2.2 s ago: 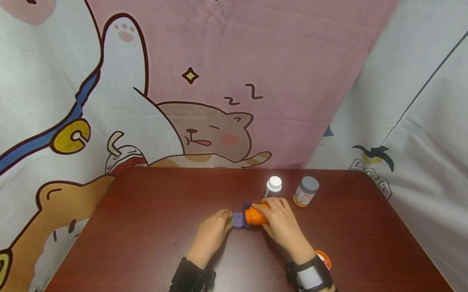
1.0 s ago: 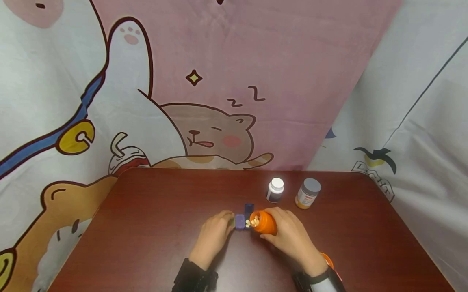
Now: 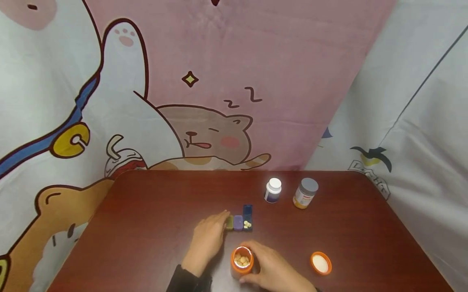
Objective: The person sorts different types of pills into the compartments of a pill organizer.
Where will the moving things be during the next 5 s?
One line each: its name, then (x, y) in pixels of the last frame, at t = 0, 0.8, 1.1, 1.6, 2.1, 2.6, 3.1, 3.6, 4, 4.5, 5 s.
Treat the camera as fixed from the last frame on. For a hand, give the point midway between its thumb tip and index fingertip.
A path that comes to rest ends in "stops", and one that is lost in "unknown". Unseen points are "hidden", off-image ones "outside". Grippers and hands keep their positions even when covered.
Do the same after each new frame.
orange bottle cap: (321, 263) (321, 263) (319, 262) (317, 261) (318, 261) (289, 252) (266, 242) (247, 255) stops
left hand: (227, 222) (240, 265) (247, 272) (246, 272) (246, 272) stops
right hand: (238, 270) (272, 255) (296, 253) (309, 258) (316, 267) (283, 255) (265, 248) (249, 263) (245, 262) (245, 258) (245, 257)

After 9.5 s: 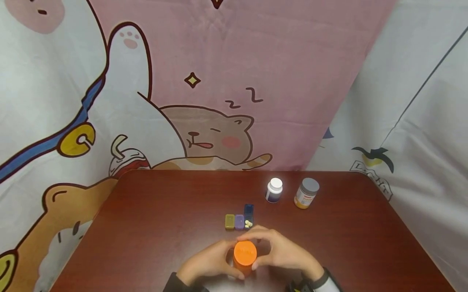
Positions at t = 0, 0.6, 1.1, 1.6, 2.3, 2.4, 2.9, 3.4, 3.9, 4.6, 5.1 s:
right hand: (243, 257) (240, 258) (239, 260) (252, 253) (245, 253) (242, 254) (232, 254) (231, 255) (233, 260) (251, 244) (244, 255)

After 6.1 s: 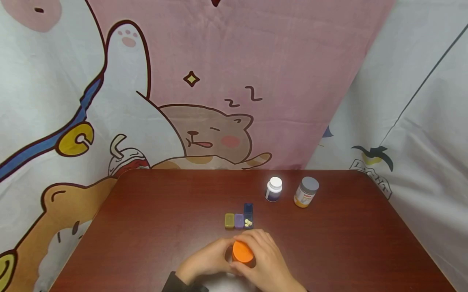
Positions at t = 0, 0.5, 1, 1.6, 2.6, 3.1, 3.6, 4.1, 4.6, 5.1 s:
right hand: (230, 255) (244, 255) (247, 249) (237, 257) (231, 259) (247, 254) (246, 253) (242, 256) stops

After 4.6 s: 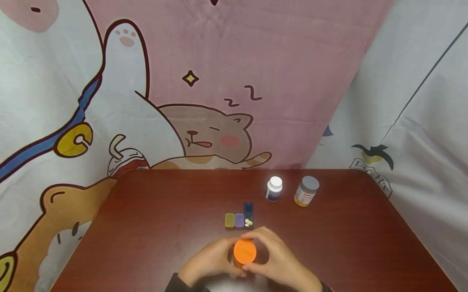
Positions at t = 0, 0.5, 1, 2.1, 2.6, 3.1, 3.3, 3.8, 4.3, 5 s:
orange pill bottle: (244, 260) (245, 257) (262, 239) (332, 212) stops
orange bottle cap: (245, 251) (245, 247) (264, 231) (340, 204) stops
left hand: (248, 264) (249, 263) (248, 252) (247, 250) (243, 247) (241, 242) (240, 242) (240, 241) (239, 241) (234, 231)
right hand: (241, 256) (241, 253) (260, 234) (340, 204) (342, 204) (342, 203) (342, 203) (333, 204) (299, 210) (256, 217)

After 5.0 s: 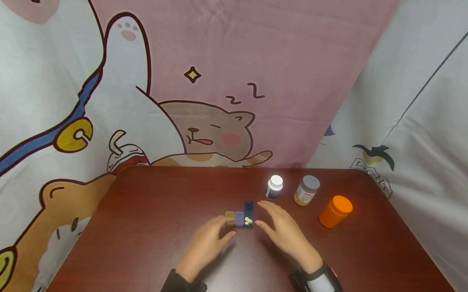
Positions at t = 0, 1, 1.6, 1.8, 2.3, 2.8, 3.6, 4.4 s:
left hand: (234, 230) (229, 220) stops
right hand: (257, 216) (248, 211) (248, 215) (248, 221) (248, 231) (247, 232) (247, 232) (240, 226)

